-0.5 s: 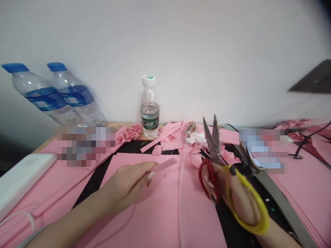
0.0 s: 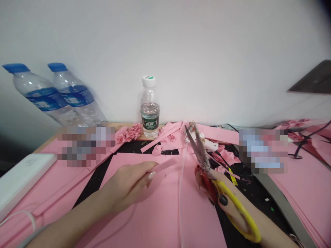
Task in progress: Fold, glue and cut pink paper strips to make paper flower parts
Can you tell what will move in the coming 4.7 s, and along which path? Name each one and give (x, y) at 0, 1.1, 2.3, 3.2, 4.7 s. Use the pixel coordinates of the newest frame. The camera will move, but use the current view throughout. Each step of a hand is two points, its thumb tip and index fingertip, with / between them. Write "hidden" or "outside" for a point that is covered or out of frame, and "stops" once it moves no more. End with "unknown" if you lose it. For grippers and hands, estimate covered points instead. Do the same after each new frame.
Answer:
scissors with red and yellow handles: (210, 174) (199, 183) (200, 184) (209, 168) (229, 157)
folded pink paper strip: (159, 167) (159, 171) (159, 169) (150, 153) (161, 166)
left hand: (151, 170)/(148, 184) (150, 175)/(157, 179) (152, 171)/(148, 186) (149, 157)/(149, 168) (133, 141)/(157, 157)
right hand: (215, 194)/(204, 190) (191, 193)/(208, 189) (188, 191)/(214, 194) (199, 176)/(209, 180) (207, 166)/(210, 167)

